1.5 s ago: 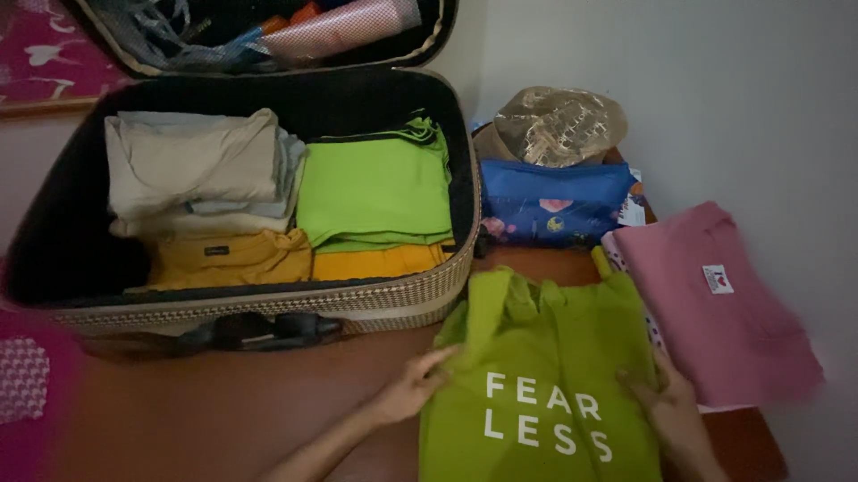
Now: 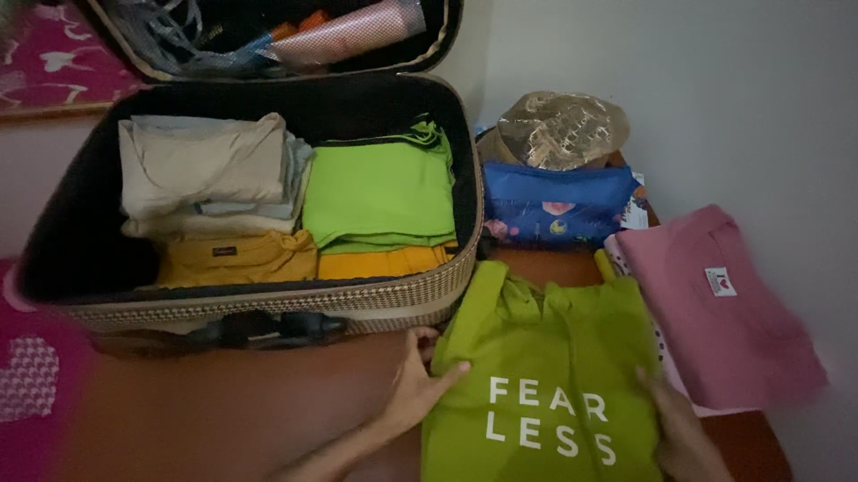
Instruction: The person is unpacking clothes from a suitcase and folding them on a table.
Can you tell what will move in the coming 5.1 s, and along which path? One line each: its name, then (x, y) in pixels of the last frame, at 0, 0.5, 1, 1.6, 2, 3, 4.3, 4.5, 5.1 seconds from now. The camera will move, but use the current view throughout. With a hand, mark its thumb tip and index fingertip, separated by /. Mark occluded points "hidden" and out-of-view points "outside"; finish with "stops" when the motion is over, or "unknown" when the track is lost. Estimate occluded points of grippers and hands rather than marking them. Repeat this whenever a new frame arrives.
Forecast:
olive green FEARLESS hoodie: (543, 384) (559, 381) (586, 365) (567, 319) (607, 265) (620, 341) (552, 381) (549, 384) (522, 389)
left hand: (464, 360)/(430, 328) (462, 348)/(461, 354) (469, 333)/(482, 328) (452, 300)/(463, 272) (467, 325)/(466, 276) (468, 387)/(476, 348) (442, 360)/(449, 369) (442, 355)/(452, 366) (430, 376)/(419, 363)
right hand: (634, 367)/(634, 371) (657, 344)/(633, 350) (702, 314)/(682, 312) (714, 293)/(688, 294) (725, 281)/(717, 295) (723, 329)/(701, 308) (633, 364)/(655, 335) (632, 355)/(667, 306) (575, 386)/(561, 324)

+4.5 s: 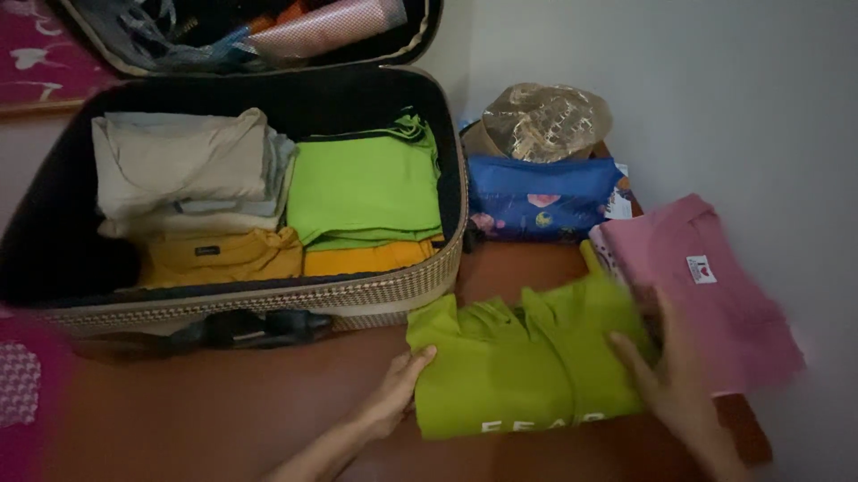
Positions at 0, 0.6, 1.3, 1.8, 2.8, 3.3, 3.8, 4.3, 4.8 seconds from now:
olive green FEARLESS hoodie: (532, 364) (505, 370) (514, 363) (524, 358) (509, 348) stops
blue floral folded cloth: (543, 198) (543, 198) (543, 198) (543, 198) (542, 193) (574, 139) (648, 328) (600, 298) (600, 298)
gold patterned hat stacked with a black hat: (542, 125) (542, 125) (542, 125) (542, 125) (542, 125) (542, 125) (542, 125) (542, 125) (530, 154)
left hand: (431, 347)/(441, 358) (419, 367)/(409, 355) (464, 391)/(482, 344) (457, 390)/(477, 339) (438, 381)/(456, 332) (424, 363)/(438, 332) stops
right hand: (615, 340)/(648, 291) (562, 372)/(547, 312) (550, 367)/(536, 311) (555, 366)/(541, 307) (587, 184)/(596, 152) (638, 138)/(650, 142) (718, 334)/(741, 329) (633, 111)/(659, 102) (558, 138)/(573, 134)

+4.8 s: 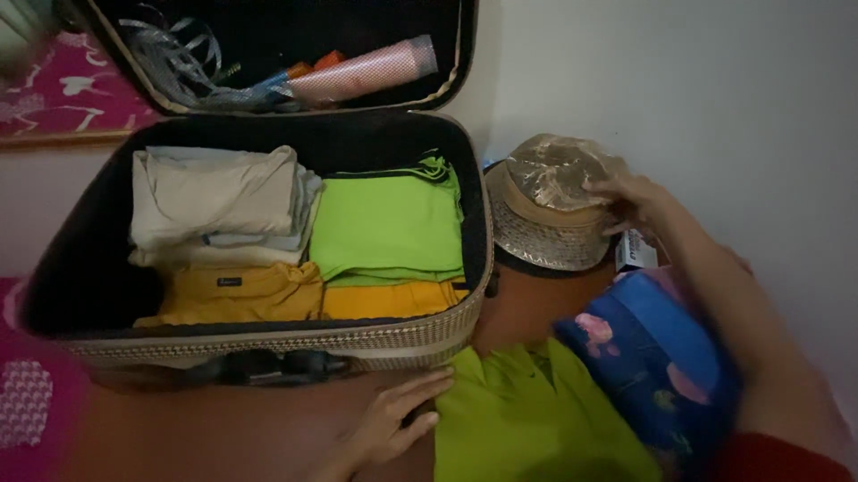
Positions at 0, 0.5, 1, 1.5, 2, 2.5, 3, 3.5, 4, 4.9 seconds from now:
olive green FEARLESS hoodie: (534, 418) (534, 418) (534, 418) (534, 418) (534, 418) (534, 418) (525, 420) (510, 426) (511, 427) (498, 413)
gold patterned hat stacked with a black hat: (554, 201) (561, 200) (583, 99) (539, 111) (536, 106) (531, 110) (531, 112) (519, 114) (571, 85) (508, 120)
left hand: (436, 409)/(453, 381) (438, 406)/(454, 378) (435, 410)/(450, 381) (441, 414)/(456, 386) (440, 409)/(456, 380) (440, 411)/(453, 382) (452, 403)/(405, 378) (466, 399)/(451, 376) (463, 398)/(468, 394) (459, 397)/(461, 389)
right hand: (583, 185)/(597, 181) (606, 187)/(607, 185) (628, 131)/(621, 125) (576, 152)/(599, 132) (575, 151)/(609, 127) (575, 145)/(586, 139) (562, 146)/(562, 138) (552, 151)/(554, 143) (603, 124)/(610, 111) (523, 159)/(528, 147)

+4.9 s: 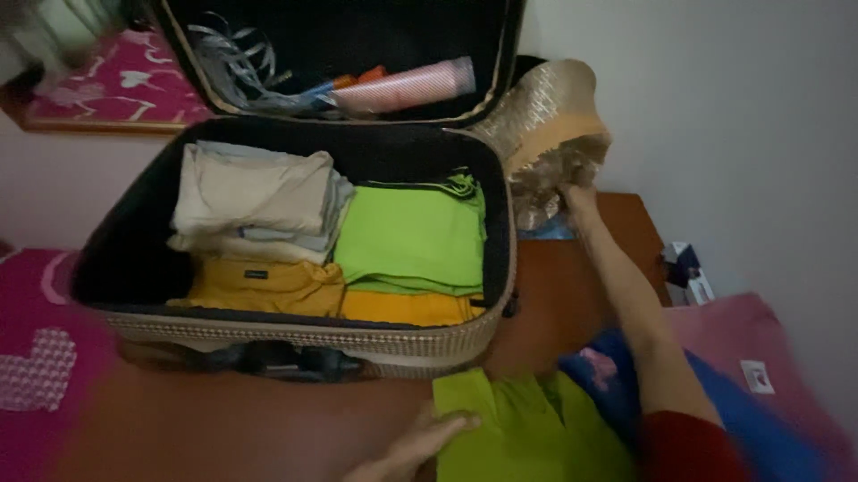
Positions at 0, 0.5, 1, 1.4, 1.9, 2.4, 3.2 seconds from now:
olive green FEARLESS hoodie: (526, 431) (528, 432) (525, 424) (525, 421) (520, 416) (522, 424) (500, 425)
gold patterned hat stacked with a black hat: (543, 141) (551, 146) (546, 153) (551, 162) (551, 169) (560, 175) (662, 130)
left hand: (473, 412)/(475, 404) (477, 415)/(477, 408) (472, 412)/(476, 404) (471, 411)/(472, 402) (468, 411)/(474, 402) (468, 410)/(475, 397) (455, 411)/(456, 377)
right hand: (554, 181)/(560, 169) (582, 182)/(588, 155) (571, 147)/(585, 75) (538, 144)/(558, 60) (529, 163)/(545, 107) (559, 165)/(558, 135) (709, 111)/(735, 92)

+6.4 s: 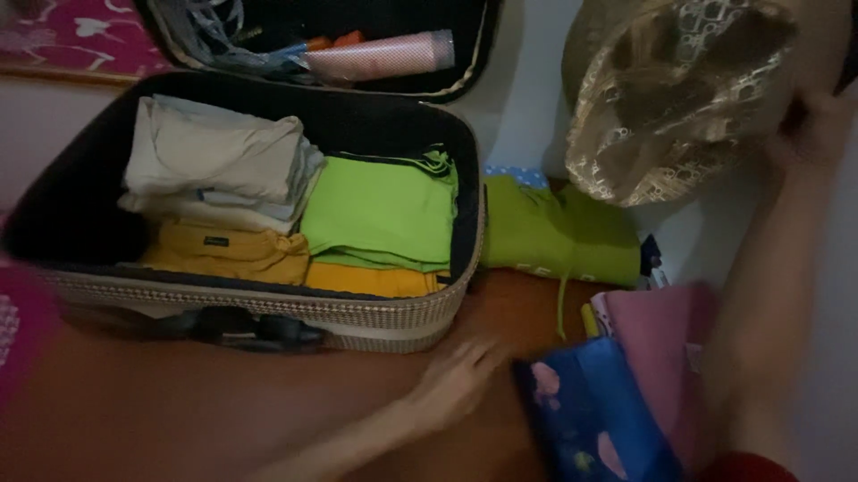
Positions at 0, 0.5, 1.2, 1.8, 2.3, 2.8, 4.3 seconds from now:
gold patterned hat stacked with a black hat: (690, 96) (581, 126) (589, 128) (572, 130) (558, 130) stops
left hand: (479, 385)/(499, 351) (387, 416)/(389, 409) (388, 404)/(400, 393) (386, 402)/(400, 391) (382, 402)/(394, 392) (381, 401)/(395, 392) (380, 410)/(395, 399)
right hand: (823, 78)/(811, 69) (664, 131)/(662, 128) (715, 92)/(693, 124) (541, 196)/(560, 129) (602, 195)/(561, 169) (574, 273)/(603, 280) (552, 228)/(563, 191)

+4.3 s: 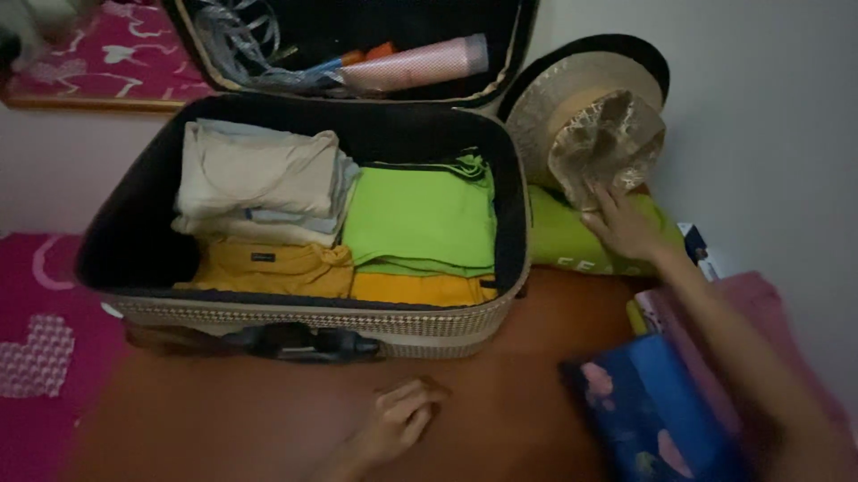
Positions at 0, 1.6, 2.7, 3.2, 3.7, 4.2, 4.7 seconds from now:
blue floral folded cloth: (646, 412) hidden (699, 213) (707, 208) stops
beige folded shirt: (259, 170) (259, 170) (259, 170) (259, 170) (259, 170) (269, 166) (402, 270)
left hand: (427, 405)/(441, 393) (429, 398)/(443, 386) (425, 402)/(438, 390) (404, 392)/(414, 377) (266, 265)/(269, 247) (248, 197)/(252, 160) (350, 289)/(340, 234)

